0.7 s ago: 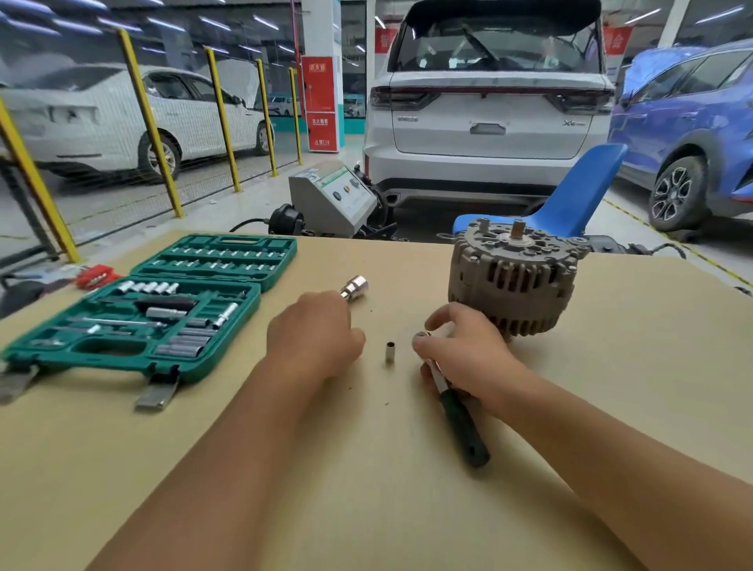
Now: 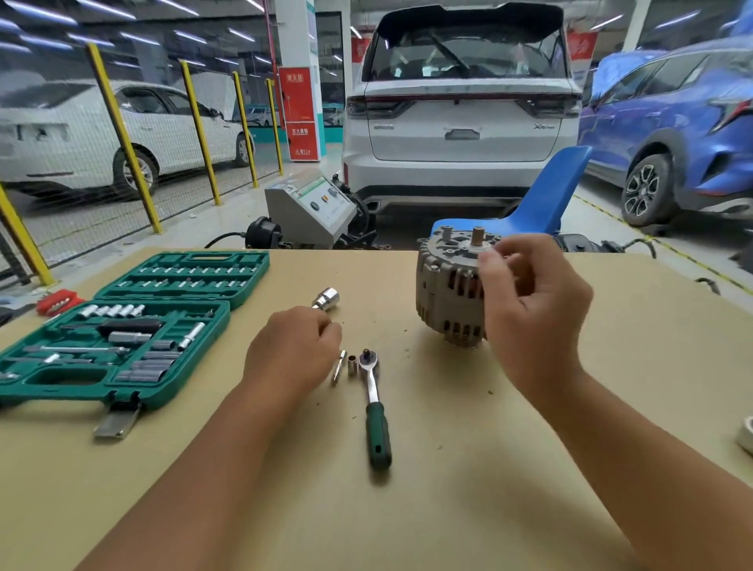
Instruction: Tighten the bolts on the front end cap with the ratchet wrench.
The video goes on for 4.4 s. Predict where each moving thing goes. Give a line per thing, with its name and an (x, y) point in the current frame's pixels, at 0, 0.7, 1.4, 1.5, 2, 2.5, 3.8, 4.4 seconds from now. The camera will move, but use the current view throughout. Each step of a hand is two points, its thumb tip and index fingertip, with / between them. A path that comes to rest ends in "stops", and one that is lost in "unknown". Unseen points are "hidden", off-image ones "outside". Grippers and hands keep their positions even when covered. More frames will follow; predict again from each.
gray metal alternator: (459, 286) (487, 276) (535, 260) (540, 259) (521, 266) (485, 263) (551, 257) (492, 287)
left hand: (328, 322)/(321, 350) (458, 241)/(454, 268) (440, 234)/(468, 246) (453, 234)/(479, 237) (466, 244)/(479, 249) (397, 255)/(443, 242) (547, 327)/(510, 223) (432, 252)/(450, 280)
right hand: (491, 250)/(495, 257) (515, 246)/(489, 273) (579, 244)/(520, 232) (580, 249)/(510, 240) (542, 254)/(485, 275) (591, 184)/(504, 224) (634, 225)/(529, 228) (546, 243)/(497, 271)

